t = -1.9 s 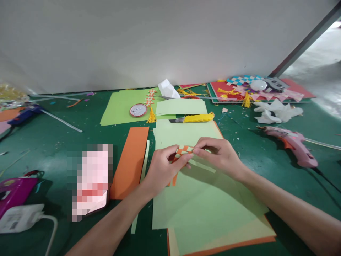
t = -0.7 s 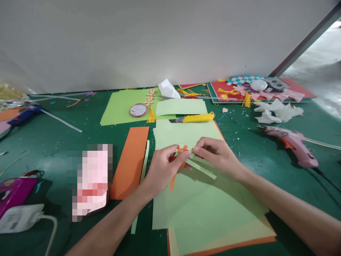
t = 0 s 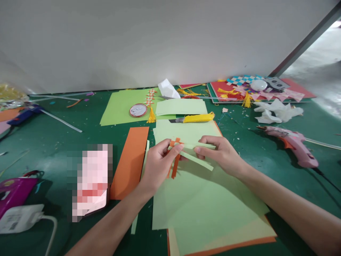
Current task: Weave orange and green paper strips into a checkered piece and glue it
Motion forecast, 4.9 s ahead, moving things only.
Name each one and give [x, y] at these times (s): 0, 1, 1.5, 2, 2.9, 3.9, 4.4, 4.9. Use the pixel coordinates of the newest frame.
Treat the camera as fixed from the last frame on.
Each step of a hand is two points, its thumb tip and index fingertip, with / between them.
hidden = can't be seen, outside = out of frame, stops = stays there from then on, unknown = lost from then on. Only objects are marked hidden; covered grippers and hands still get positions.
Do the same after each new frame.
orange and green woven paper strips: [178, 147] [187, 145] [187, 144] [190, 148] [190, 150] [191, 155] [191, 155] [191, 158]
left hand: [182, 145]/[179, 153] [191, 152]/[188, 164] [191, 151]/[190, 161] [194, 155]/[193, 165] [193, 153]/[194, 165] [191, 152]/[190, 161] [190, 154]/[189, 151] [194, 159]/[196, 155]
right hand: [193, 148]/[203, 156] [195, 146]/[201, 154] [193, 151]/[200, 157] [192, 152]/[193, 156] [193, 153]/[194, 159] [195, 153]/[188, 143] [195, 153]/[188, 143] [196, 157]/[186, 141]

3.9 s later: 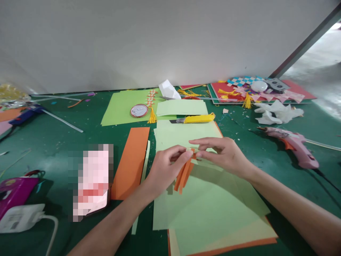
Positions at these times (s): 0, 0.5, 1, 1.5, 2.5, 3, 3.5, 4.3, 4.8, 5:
left hand: [192, 152]/[191, 161] [191, 154]/[190, 152] [195, 159]/[197, 156] [193, 158]/[196, 158] [191, 159]/[195, 158] [191, 161]/[196, 162] [190, 159]/[191, 157] [188, 154]/[189, 152] [193, 157]/[190, 151] [192, 157]/[189, 150]
right hand: [196, 154]/[189, 143] [196, 154]/[189, 143] [197, 157]/[187, 142] [197, 157]/[188, 142] [202, 156]/[197, 159] [201, 157]/[198, 159] [199, 156]/[198, 157] stops

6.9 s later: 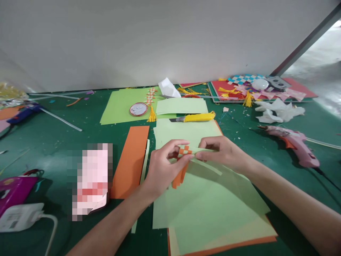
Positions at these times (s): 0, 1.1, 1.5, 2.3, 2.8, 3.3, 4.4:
left hand: [193, 157]/[188, 145] [194, 157]/[190, 148] [198, 158]/[194, 143] [186, 145]/[178, 133] [192, 150]/[177, 131] [194, 152]/[180, 134] [188, 149]/[180, 135]
right hand: [194, 154]/[206, 158] [195, 155]/[203, 160] [198, 150]/[195, 153] [205, 153]/[198, 139] [198, 157]/[191, 147] [199, 156]/[191, 146] [197, 147]/[188, 143]

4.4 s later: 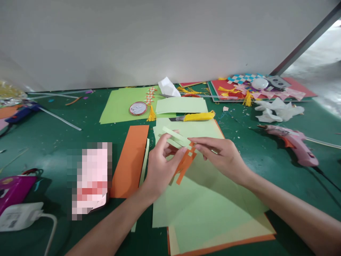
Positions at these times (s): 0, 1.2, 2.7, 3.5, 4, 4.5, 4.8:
left hand: [188, 148]/[180, 135] [185, 144]/[176, 149] [194, 151]/[195, 160] [197, 155]/[189, 167] [191, 150]/[181, 165] [189, 150]/[180, 165] [195, 154]/[193, 165]
right hand: [197, 146]/[188, 142] [197, 144]/[190, 136] [198, 155]/[189, 142] [193, 149]/[199, 154] [193, 152]/[200, 154] [192, 153]/[200, 156] [192, 151]/[201, 158]

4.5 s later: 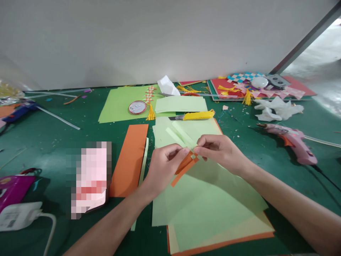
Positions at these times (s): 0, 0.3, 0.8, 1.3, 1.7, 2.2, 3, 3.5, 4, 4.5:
orange and green woven paper strips: [192, 154] [193, 152] [188, 143] [189, 145] [189, 145] [188, 143] [195, 150] [192, 150] [193, 150] [192, 155]
left hand: [189, 149]/[179, 163] [195, 152]/[192, 164] [190, 144]/[189, 155] [191, 146]/[192, 157] [191, 146]/[191, 156] [189, 144]/[187, 156] [195, 154]/[193, 158] [195, 153]/[197, 160] [192, 150]/[198, 160] [196, 155]/[195, 167]
right hand: [192, 152]/[199, 155] [192, 150]/[200, 156] [198, 154]/[191, 136] [197, 154]/[189, 137] [198, 153]/[189, 137] [199, 151]/[189, 136] [196, 150]/[198, 154] [193, 150]/[195, 154] [194, 148]/[197, 154] [192, 152]/[197, 157]

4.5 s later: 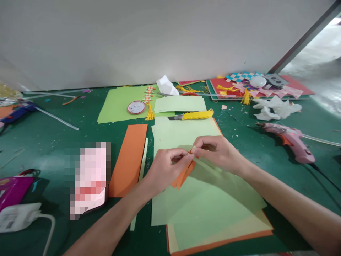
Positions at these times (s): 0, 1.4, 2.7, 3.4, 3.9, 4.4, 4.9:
orange and green woven paper strips: [191, 154] [188, 146] [191, 150] [193, 149] [196, 156] stops
left hand: [195, 155]/[194, 166] [193, 153]/[190, 158] [195, 158]/[194, 162] [188, 154]/[189, 152] [190, 159]/[196, 153] [189, 158]/[199, 148] [190, 160]/[204, 150]
right hand: [191, 151]/[196, 157] [193, 151]/[202, 157] [194, 151]/[197, 157] [196, 153]/[196, 152] [197, 156]/[197, 158] [197, 158]/[199, 160] [198, 158]/[199, 163]

